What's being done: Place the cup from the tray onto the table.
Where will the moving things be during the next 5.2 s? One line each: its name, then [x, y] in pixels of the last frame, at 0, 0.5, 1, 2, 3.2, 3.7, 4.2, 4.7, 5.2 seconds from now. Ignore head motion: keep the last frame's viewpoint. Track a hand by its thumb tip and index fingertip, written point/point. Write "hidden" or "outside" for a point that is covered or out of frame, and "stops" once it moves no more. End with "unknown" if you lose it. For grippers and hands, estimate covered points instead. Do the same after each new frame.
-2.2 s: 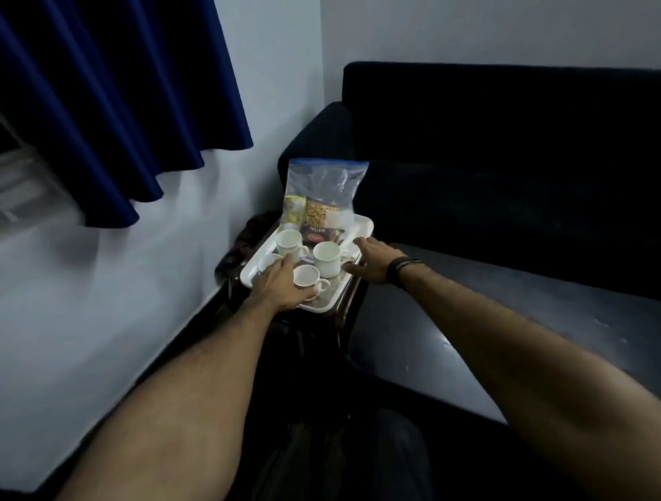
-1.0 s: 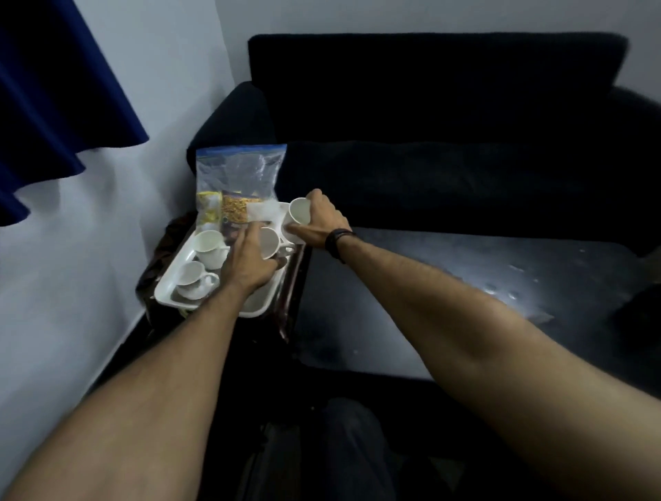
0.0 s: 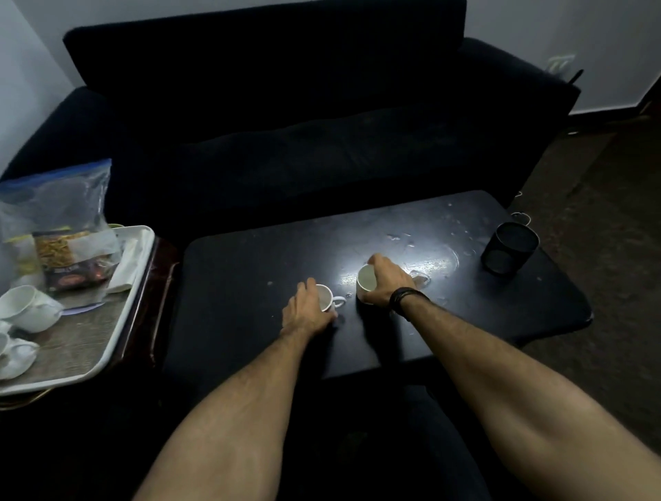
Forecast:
small patterned white cup: [323, 300] [323, 289] [331, 281] stops
small patterned white cup: [13, 356] [13, 356] [13, 356] [13, 356] [18, 345] [36, 339] [19, 332] [169, 281] [285, 246]
tall white mug: [29, 309] [29, 309] [29, 309] [29, 309] [29, 309] [21, 308] [42, 298] [245, 225] [348, 219]
left hand: [337, 310]/[315, 290] [339, 295]/[319, 269] [351, 292]/[320, 270] [349, 297]/[312, 271] [19, 362]/outside [33, 351]/[2, 328] [24, 342]/outside [173, 278]/[141, 273] [300, 235]/[269, 234]
right hand: [359, 294]/[372, 267] [352, 286]/[369, 252] [370, 280]/[367, 254] [364, 279]/[366, 245] [28, 338]/[22, 296] [20, 327]/outside [30, 318]/[28, 280] [236, 237]/[240, 201] [354, 227]/[341, 205]

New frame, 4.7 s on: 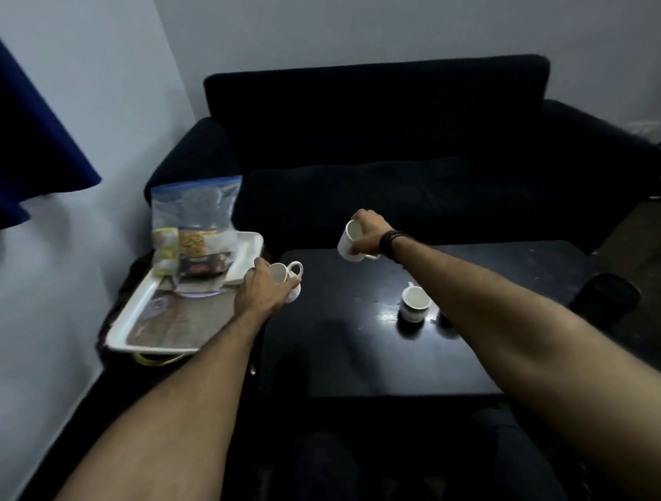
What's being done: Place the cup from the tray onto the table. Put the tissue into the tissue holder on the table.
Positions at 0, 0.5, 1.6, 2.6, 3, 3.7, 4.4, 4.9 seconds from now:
small patterned white cup: [283, 281] [380, 264] [408, 271] stops
tall white mug: [352, 242] [435, 250] [430, 268] [438, 272] [438, 272] [445, 270] stops
left hand: [299, 277]/[269, 270] [396, 258]/[366, 253] [427, 275]/[404, 268] [431, 273]/[410, 268] [418, 271]/[382, 257] [290, 272]/[258, 254] [214, 317]/[185, 300] [225, 306]/[196, 291]
right hand: [350, 250]/[354, 221] [444, 258]/[433, 236] [428, 262]/[431, 248] [442, 272]/[442, 254] [436, 269]/[438, 246] [308, 272]/[306, 240] [218, 306]/[222, 281] [214, 262]/[232, 239]

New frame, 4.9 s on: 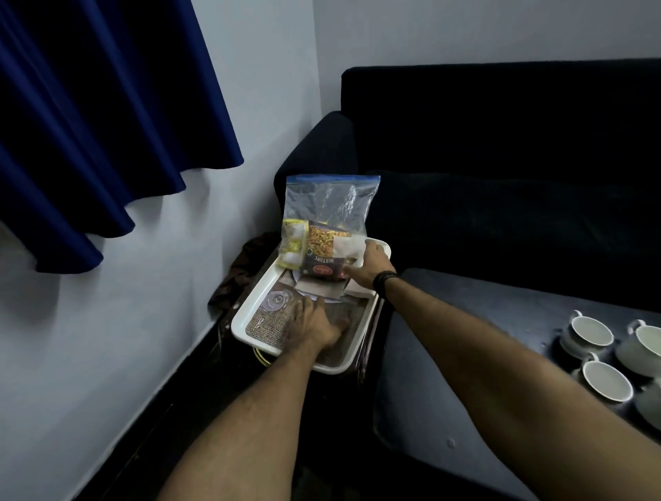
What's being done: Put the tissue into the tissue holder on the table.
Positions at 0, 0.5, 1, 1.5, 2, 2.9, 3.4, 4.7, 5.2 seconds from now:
folded white tissue: [362, 284] [362, 284] [368, 269] [383, 259] [462, 271] outside outside outside outside
left hand: [349, 320]/[318, 294] [350, 323]/[321, 297] [350, 322]/[319, 294] [350, 326]/[321, 300] [461, 250]/[436, 266] outside outside outside outside
right hand: [345, 268]/[364, 245] [337, 251]/[355, 244] [367, 280]/[378, 264] [399, 262]/[398, 257] [485, 280]/[473, 265] outside outside outside outside

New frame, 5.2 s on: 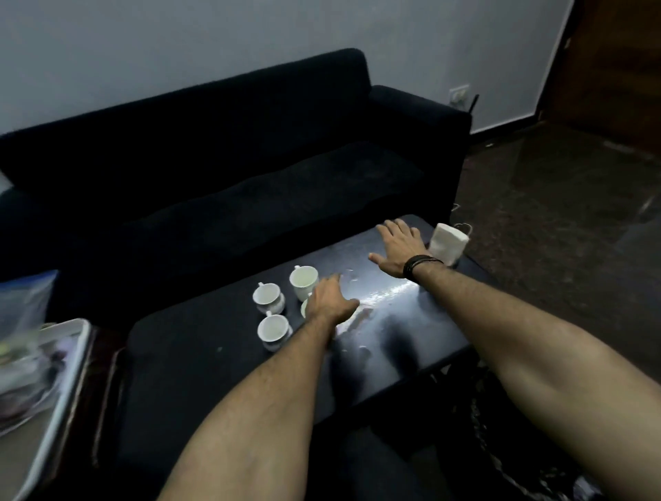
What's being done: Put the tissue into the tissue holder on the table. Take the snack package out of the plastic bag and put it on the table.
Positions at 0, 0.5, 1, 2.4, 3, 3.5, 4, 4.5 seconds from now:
clear zip bag with blue seal: [25, 346] [25, 346] [25, 346] [76, 272] [194, 347] [183, 370] [182, 375] [178, 377]
bunch of snack packets: [21, 380] [21, 380] [21, 380] [96, 305] [199, 370] [197, 385] [198, 395] [200, 402]
left hand: [356, 299]/[339, 273] [156, 357]/[119, 336] [52, 411]/[5, 407] [39, 402]/[37, 406] [90, 343]/[144, 369] [144, 346]/[154, 358] [134, 347]/[148, 356] [138, 361]/[156, 374]
right hand: [370, 254]/[381, 224] [177, 319]/[191, 286] [42, 378]/[68, 351] [79, 278]/[69, 284] [215, 387]/[218, 389] [196, 421]/[208, 401] [166, 379]/[170, 367] [161, 379]/[164, 383]

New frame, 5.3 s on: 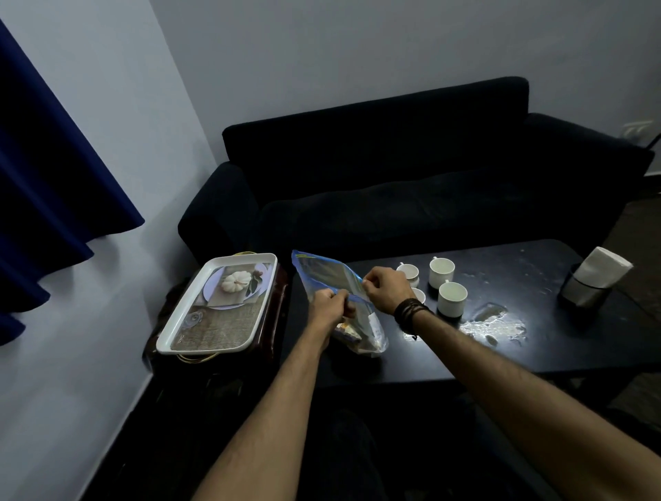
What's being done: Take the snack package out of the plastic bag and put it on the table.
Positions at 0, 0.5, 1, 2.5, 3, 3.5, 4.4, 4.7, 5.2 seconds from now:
clear zip bag with blue seal: [342, 304] [341, 302] [343, 310] hidden [372, 341] [356, 333] [346, 307] [333, 305] [272, 304]
bunch of snack packets: [353, 331] [357, 332] [347, 331] hidden hidden [335, 325] [326, 298] [323, 303] [351, 289]
left hand: [345, 295]/[351, 304] [352, 300]/[357, 307] [307, 300]/[307, 304] [331, 286]/[331, 298] [318, 325]/[326, 339] [312, 327]/[317, 331] [294, 279]/[316, 294] [278, 292]/[287, 301] [204, 300]/[214, 304]
right hand: [366, 283]/[366, 288] [376, 285]/[373, 287] [380, 291]/[384, 284] unknown

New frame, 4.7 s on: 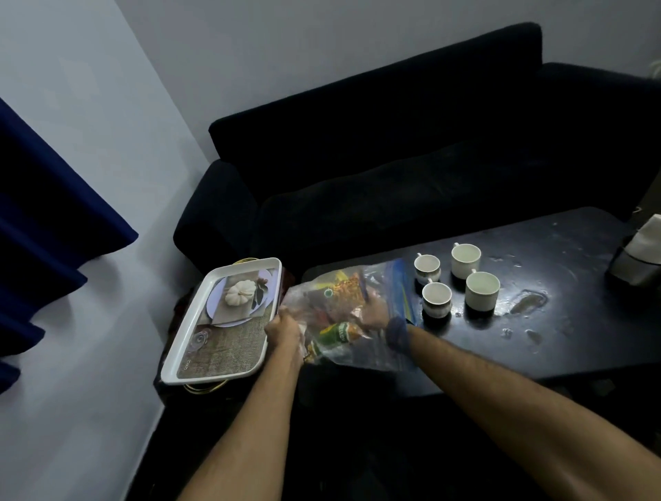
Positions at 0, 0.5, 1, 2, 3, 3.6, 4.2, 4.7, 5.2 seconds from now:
clear zip bag with blue seal: [348, 315] [279, 321] [259, 309] [321, 303] [403, 283] [505, 264] outside outside outside
bunch of snack packets: [337, 312] [367, 293] [355, 321] stops
left hand: [284, 308]/[296, 317] [201, 328]/[215, 328] [187, 331]/[205, 315] [276, 296]/[258, 296] [368, 229]/[410, 244] [529, 262]/[497, 223] outside outside outside
right hand: [356, 312]/[354, 295] [364, 303]/[371, 287] [353, 317]/[377, 284] [344, 287]/[346, 281] [396, 269]/[391, 246] [531, 255]/[520, 250] outside outside outside

